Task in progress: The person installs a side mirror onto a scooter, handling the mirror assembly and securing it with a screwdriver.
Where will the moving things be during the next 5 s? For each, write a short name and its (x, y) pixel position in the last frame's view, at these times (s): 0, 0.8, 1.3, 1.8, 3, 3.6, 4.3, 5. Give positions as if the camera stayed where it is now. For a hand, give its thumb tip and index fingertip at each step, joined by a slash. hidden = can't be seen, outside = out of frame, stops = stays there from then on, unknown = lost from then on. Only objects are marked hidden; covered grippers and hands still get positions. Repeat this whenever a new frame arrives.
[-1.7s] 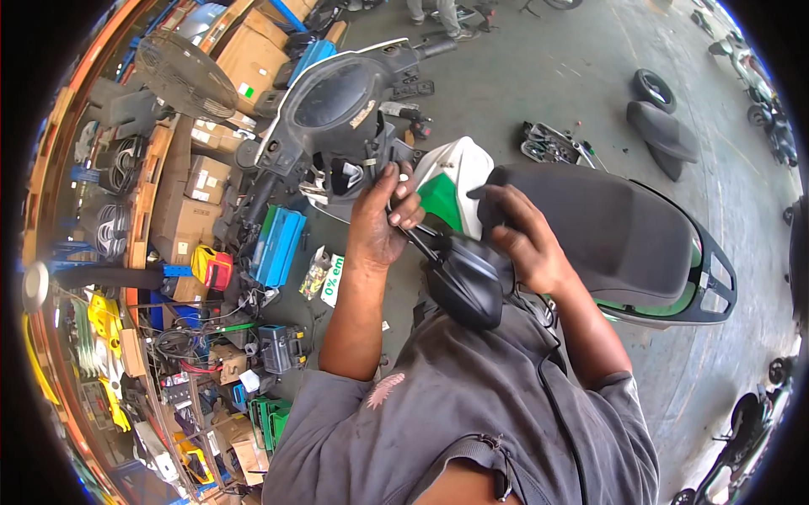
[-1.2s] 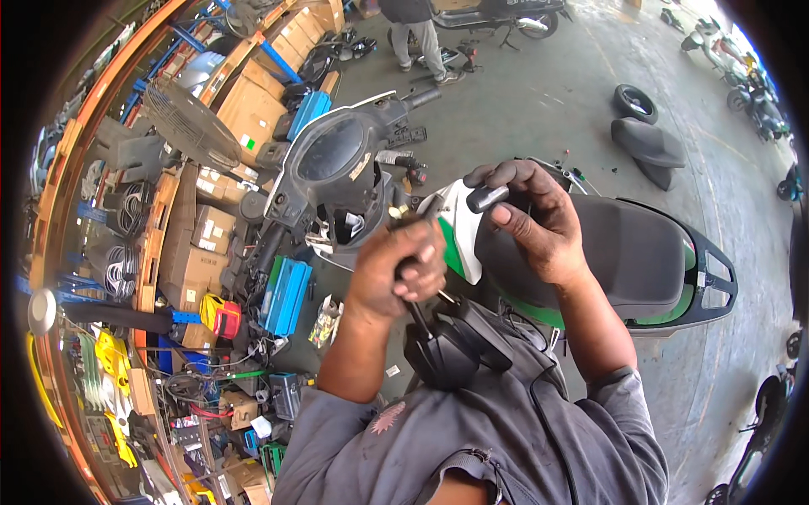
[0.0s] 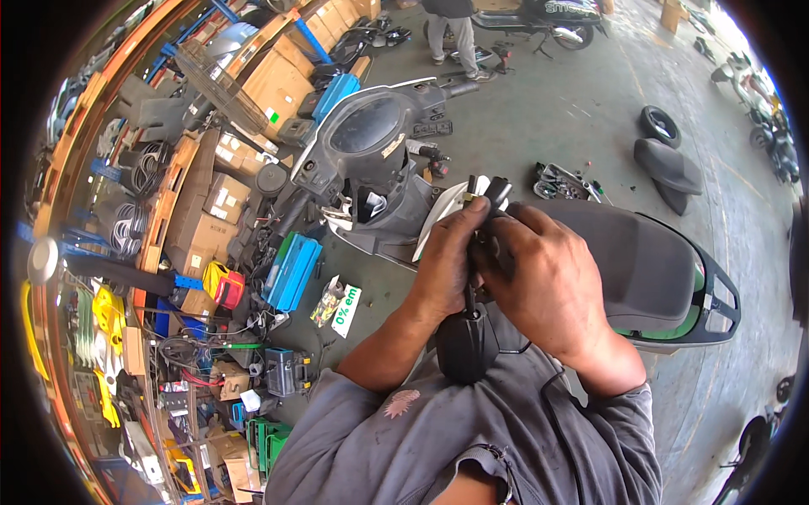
black side mirror with stem: (506, 333) (520, 325) (529, 329) (531, 332) (538, 342) (531, 337) stops
small brass nut: hidden (538, 182) (533, 190) (542, 192) (551, 212) (530, 210) (531, 219) (526, 218)
left hand: (467, 194)/(489, 219) (455, 203)/(493, 200) (484, 212)/(503, 207) (491, 217)/(506, 208) (511, 232)/(519, 237) (495, 227)/(506, 221) stops
right hand: (494, 259)/(497, 236) (542, 195)/(540, 176) (539, 201)/(527, 184) (545, 204)/(534, 184) (544, 227)/(564, 210) (576, 264)/(553, 133) (597, 256)/(543, 138) (614, 264)/(539, 156)

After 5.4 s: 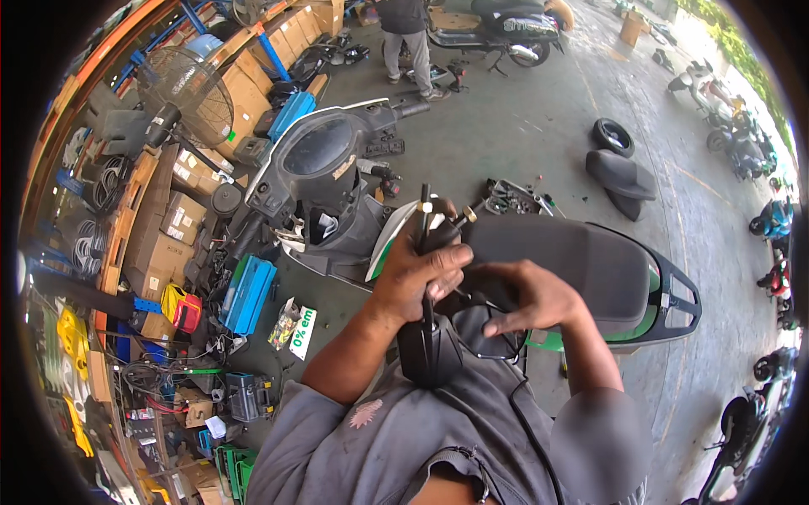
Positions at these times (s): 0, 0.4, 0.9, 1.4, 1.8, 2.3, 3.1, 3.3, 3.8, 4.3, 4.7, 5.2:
black side mirror with stem: (429, 348) (449, 342) (513, 274) (527, 267) stops
black side mirror with stem: (487, 328) (502, 332) (583, 341) (510, 293) (410, 277) (302, 266) (361, 271) (363, 272) (350, 262) (384, 260) (457, 259) (452, 274)
small brass nut: (470, 215) (522, 250) (574, 245) (593, 236) hidden hidden hidden hidden hidden hidden hidden hidden
left hand: (463, 249)/(455, 213) (481, 296)/(486, 279) (539, 259)/(539, 248) (558, 205)/(566, 200) (380, 266)/(376, 260) (290, 279)/(290, 273) (337, 265)/(343, 256) (351, 260)/(367, 253) (363, 249)/(368, 240) (387, 274)/(378, 268) (443, 262)/(415, 273) (417, 266)/(411, 270)
right hand: (485, 333)/(472, 277) (506, 324)/(517, 327) (591, 337)/(591, 342) (509, 299)/(516, 295) (399, 254)/(409, 264) (328, 272)/(312, 253) (354, 294)/(378, 253) (362, 271)/(381, 273) (342, 274)/(360, 260) (397, 259)/(406, 259) (464, 267)/(470, 242) (469, 278)/(465, 243)

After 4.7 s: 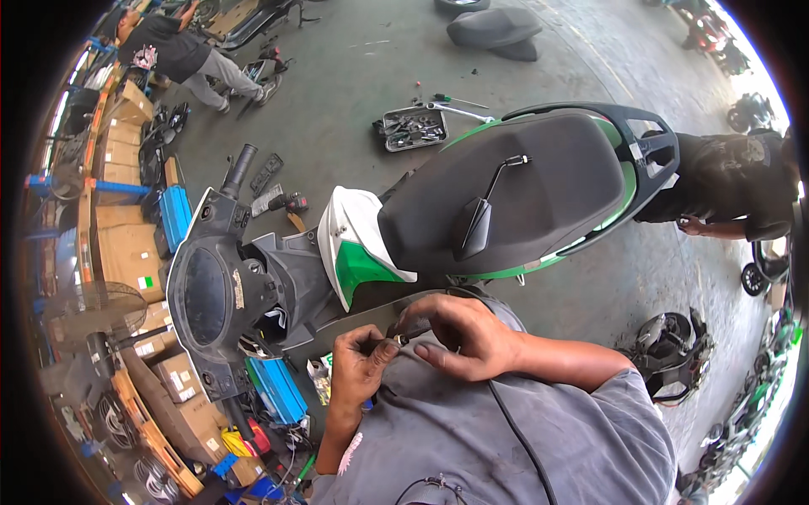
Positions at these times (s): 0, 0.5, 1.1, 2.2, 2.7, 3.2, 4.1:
black side mirror with stem: (407, 331) (414, 339) (434, 332) (425, 345) (451, 352) (454, 358) (446, 373)
left hand: (397, 340)/(381, 357) (377, 351)/(375, 349) (421, 338)/(407, 358) (448, 353)/(426, 362) (463, 362)/(435, 373) (469, 372)/(442, 378) (463, 379)/(441, 383)
right hand: (421, 351)/(406, 320) (434, 348)/(402, 326) (449, 342)/(423, 320) (437, 358)/(445, 339) (479, 360)/(468, 350) (477, 369)/(464, 354) (479, 377)/(468, 379)

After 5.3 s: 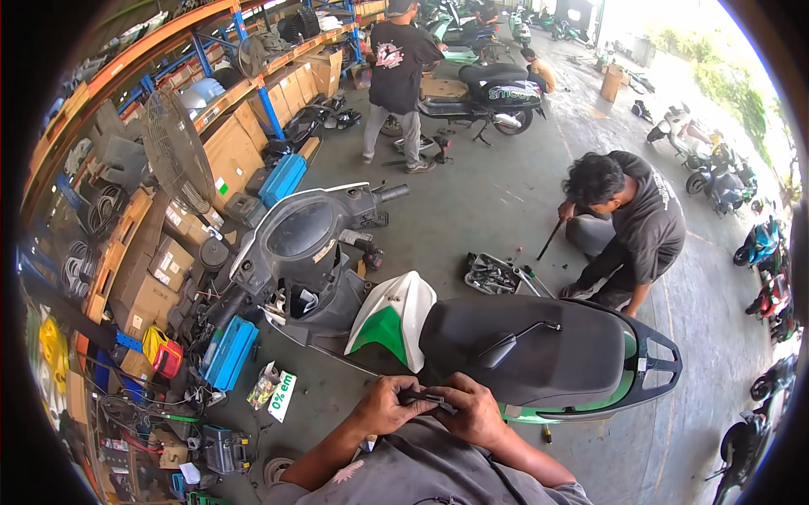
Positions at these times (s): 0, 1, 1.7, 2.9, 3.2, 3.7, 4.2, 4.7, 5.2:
black side mirror with stem: (422, 396) (438, 392) (433, 407) (332, 380) (303, 365) (257, 333) (252, 338) (277, 347) (310, 353)
left hand: (436, 404)/(415, 404) (435, 392)/(429, 387) (442, 420)/(438, 381) (316, 396)/(316, 367) (296, 374)/(297, 353) (254, 344)/(257, 330) (245, 348)/(247, 339) (271, 356)/(279, 346) (298, 358)/(304, 341)
right hand: (434, 412)/(431, 391) (440, 401)/(455, 379) (443, 423)/(437, 405) (364, 385)/(359, 365) (319, 366)/(318, 349) (265, 337)/(269, 320) (258, 339)/(262, 322) (291, 360)/(277, 342) (324, 362)/(332, 352)

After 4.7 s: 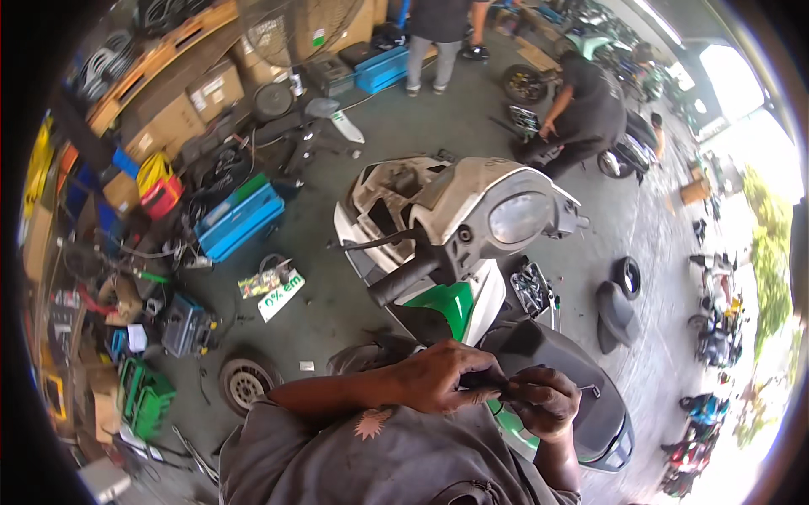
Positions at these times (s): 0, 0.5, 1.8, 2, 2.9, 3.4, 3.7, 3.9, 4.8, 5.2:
black side mirror with stem: (493, 381) (510, 389) (497, 379) (497, 381) (493, 388) (494, 389) (492, 389) (488, 388) (495, 376) (510, 380)
left hand: (492, 396)/(496, 381) (513, 400)/(524, 384) (497, 387)/(501, 373) (496, 389)/(501, 375) (497, 394)/(507, 381) (496, 397)/(501, 384) (492, 396)/(498, 382) (488, 394)/(498, 380) (486, 378)/(482, 359) (499, 368)/(501, 354)
right hand: (499, 397)/(511, 385) (509, 395)/(526, 392) (500, 390)/(514, 380) (499, 393)/(514, 379) (509, 378)/(504, 391) (509, 377)/(515, 383) (503, 392)/(512, 386) (496, 386)/(503, 383) (498, 389)/(515, 378) (511, 386)/(530, 376)

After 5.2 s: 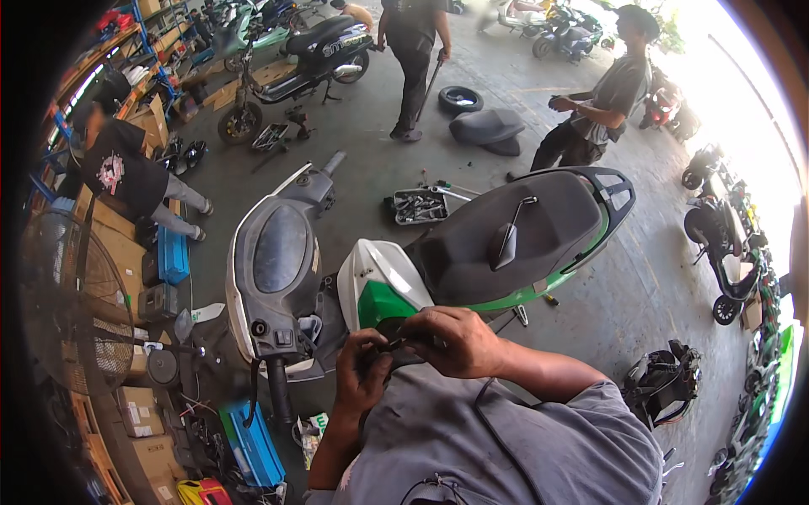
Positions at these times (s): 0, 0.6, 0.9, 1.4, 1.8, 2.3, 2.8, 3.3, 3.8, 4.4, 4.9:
black side mirror with stem: (404, 348) (397, 344) (394, 346) (403, 348) (433, 339) (509, 292) (508, 268) (493, 265) (473, 271) (468, 283) (448, 298)
left hand: (390, 352)/(379, 341) (380, 363)/(375, 353) (380, 368)/(374, 357) (360, 353)/(356, 344) (413, 315)/(415, 310) (489, 284)/(490, 277) (503, 271)/(492, 264) (479, 264)/(466, 263) (435, 246)/(417, 225) (391, 300)/(382, 279) (303, 327)/(311, 318)
right hand: (407, 355)/(405, 334) (416, 360)/(396, 336) (409, 362)/(395, 327) (410, 383)/(390, 313) (460, 367)/(450, 301) (525, 303)/(540, 249) (517, 271)/(515, 252) (513, 265)/(486, 227) (477, 307)/(440, 255) (479, 294)/(448, 274) (443, 279)/(415, 287)

